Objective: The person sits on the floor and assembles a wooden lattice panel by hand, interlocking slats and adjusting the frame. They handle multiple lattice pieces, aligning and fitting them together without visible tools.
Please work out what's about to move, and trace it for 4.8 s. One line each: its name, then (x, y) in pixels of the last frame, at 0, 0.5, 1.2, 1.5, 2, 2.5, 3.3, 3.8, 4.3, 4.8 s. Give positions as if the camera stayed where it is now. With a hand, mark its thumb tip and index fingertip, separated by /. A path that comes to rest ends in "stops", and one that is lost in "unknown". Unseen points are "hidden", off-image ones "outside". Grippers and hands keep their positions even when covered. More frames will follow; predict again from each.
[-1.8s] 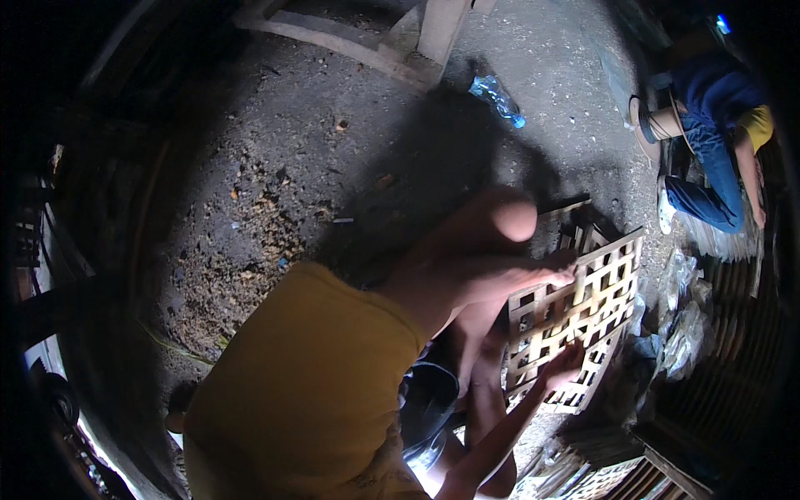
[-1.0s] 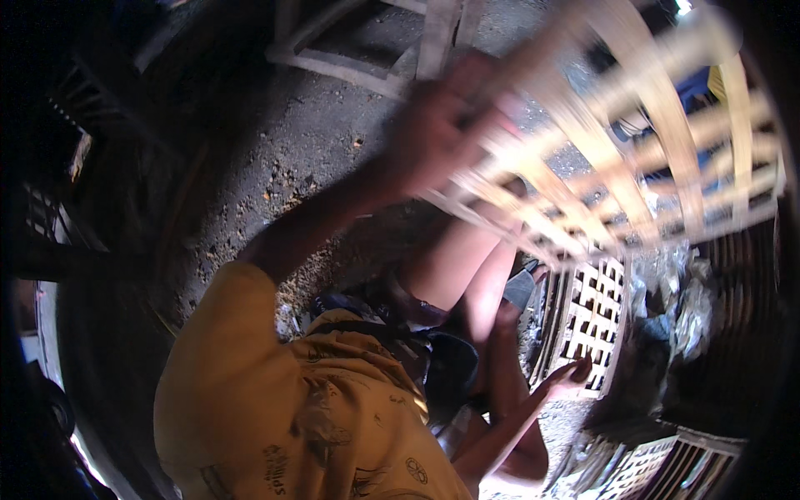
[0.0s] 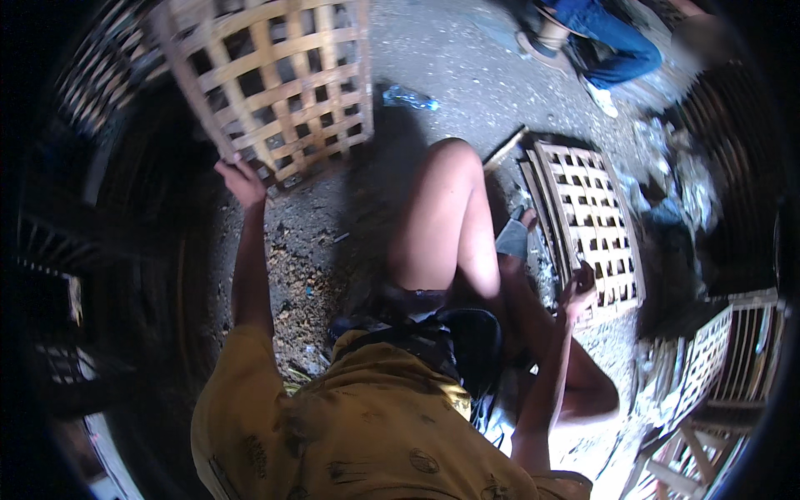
woven bamboo lattice panel: (281, 85) (256, 89) (293, 102) (297, 108) (299, 112) (300, 127) (296, 134) stops
left hand: (237, 153)/(230, 157) (246, 169)/(237, 174) (277, 210)/(257, 190) stops
right hand: (581, 271)/(582, 261) (567, 266)/(567, 254) (393, 79)/(393, 71) (358, 37)/(358, 28) (352, 65)/(342, 48) (359, 131)/(358, 123) (360, 153)/(357, 143) (362, 156)/(359, 147) (363, 167)/(362, 159) (357, 181)/(351, 165)

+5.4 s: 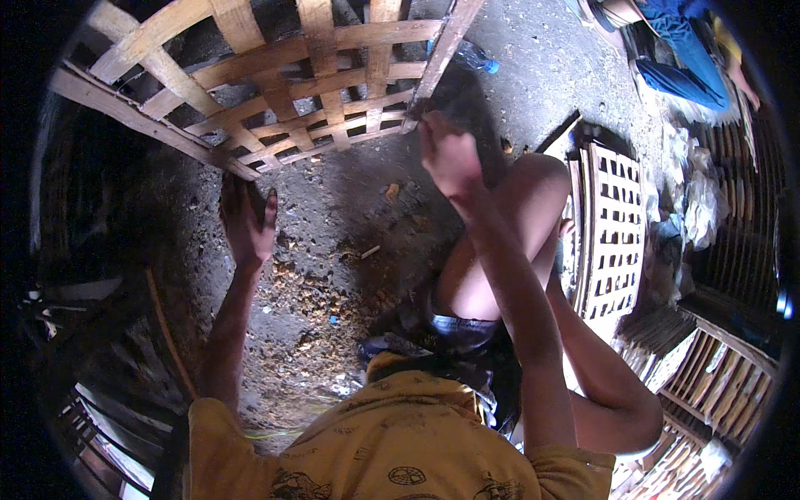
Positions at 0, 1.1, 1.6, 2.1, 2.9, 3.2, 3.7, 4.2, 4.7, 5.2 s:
woven bamboo lattice panel: (295, 85) (295, 88) (289, 87) (286, 91) (265, 85) (238, 66) (197, 37) outside stops
small thin stick: hidden (420, 110) (405, 140) (402, 134) (405, 138) (447, 132) (545, 127) (644, 333) (664, 359) (611, 319)
left hand: (273, 197)/(243, 175) (273, 198)/(240, 174) (274, 200)/(240, 175) (272, 201)/(239, 177) (269, 203)/(237, 179) (260, 204)/(238, 180) (256, 193)/(234, 168) (523, 153)/(516, 139) (627, 209)/(627, 200) (586, 286)/(603, 284)
right hand: (427, 125)/(429, 124) (421, 128)/(414, 125) (406, 142)/(397, 151) (402, 139)/(394, 145) (401, 138)/(392, 141) (376, 137)/(370, 146) (539, 151)/(530, 149) (635, 332)/(638, 328) (651, 366)/(651, 364) (612, 326)/(608, 325)

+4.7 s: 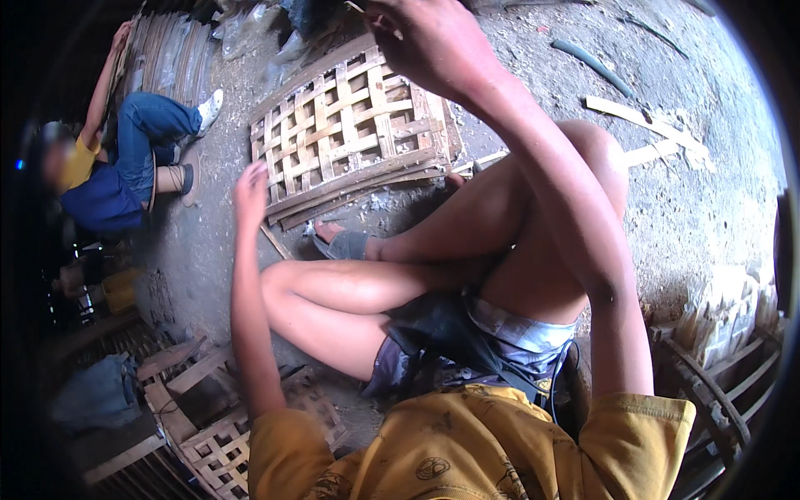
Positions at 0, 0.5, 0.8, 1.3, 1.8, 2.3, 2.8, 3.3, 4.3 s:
woven bamboo lattice panel: (348, 125) (348, 125) (353, 137) (331, 121) (179, 133) (243, 52) (222, 80) (273, 59) (273, 66)
small thin stick: (355, 7) (402, 108) (424, 133) (415, 11) (395, 6) outside (354, 6) (444, 1) outside
left hand: (274, 166)/(272, 159) (384, 160)/(371, 132) (381, 159)/(372, 140) (334, 137)/(316, 127) (93, 167)/(93, 180) (271, 25)/outside (136, 164)/(116, 188) (150, 103)/(178, 99) (156, 84)/(150, 88)
right hand: (394, 24)/(395, 21) (412, 101)/(417, 106) (429, 119)/(432, 123) (419, 22)/(420, 30) (398, 12)/(401, 21) outside/(385, 0) (357, 13)/(363, 18) (443, 4)/(453, 7) outside

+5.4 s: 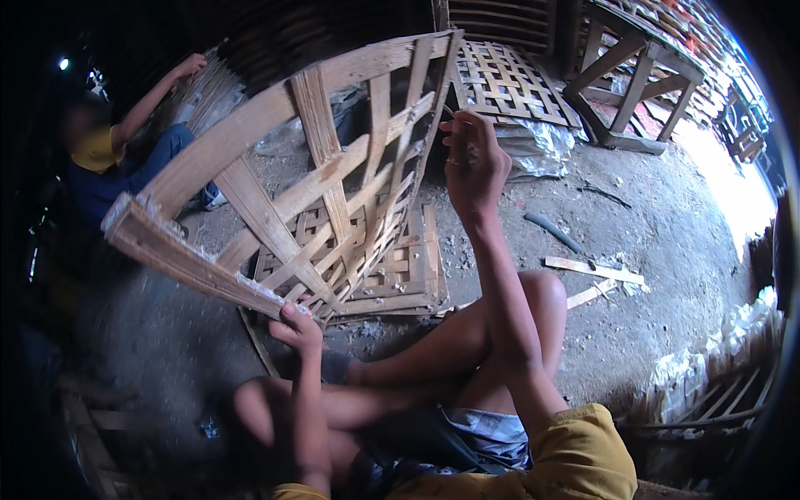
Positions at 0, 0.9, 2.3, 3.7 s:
woven bamboo lattice panel: (344, 175) (339, 184) (316, 187) (317, 190)
small thin stick: (449, 111) (444, 123) (421, 129) (416, 139)
left hand: (280, 301)/(288, 295) (290, 315)/(299, 305) stops
right hand: (458, 126)/(460, 118) (445, 138)/(446, 131) (426, 143)/(426, 133) (418, 156)/(416, 150)

